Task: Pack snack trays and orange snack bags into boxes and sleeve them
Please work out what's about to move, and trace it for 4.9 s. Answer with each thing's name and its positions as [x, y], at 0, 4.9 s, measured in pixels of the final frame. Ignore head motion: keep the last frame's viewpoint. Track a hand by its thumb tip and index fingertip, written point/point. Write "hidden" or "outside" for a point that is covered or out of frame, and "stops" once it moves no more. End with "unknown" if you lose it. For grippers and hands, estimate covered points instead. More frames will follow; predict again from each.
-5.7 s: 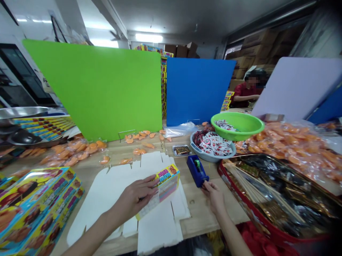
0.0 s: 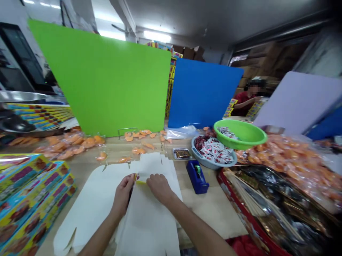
left hand: [135, 176]/[135, 181] [145, 200]/[147, 199]

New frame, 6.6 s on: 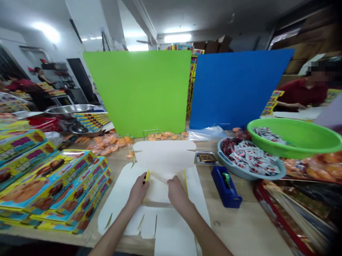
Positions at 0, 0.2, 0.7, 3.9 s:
white folding box with yellow edges: [165, 182] [163, 182] [161, 176] [178, 181]
small tray of brown snacks: [206, 158] [206, 158] [203, 157] [187, 188]
left hand: [146, 182]/[146, 173] [144, 179]/[144, 172] [143, 177]/[143, 169] [127, 154]/[126, 152]
right hand: [171, 186]/[165, 191] [180, 172]/[179, 173] [200, 164]/[196, 158] [191, 213]/[184, 200]

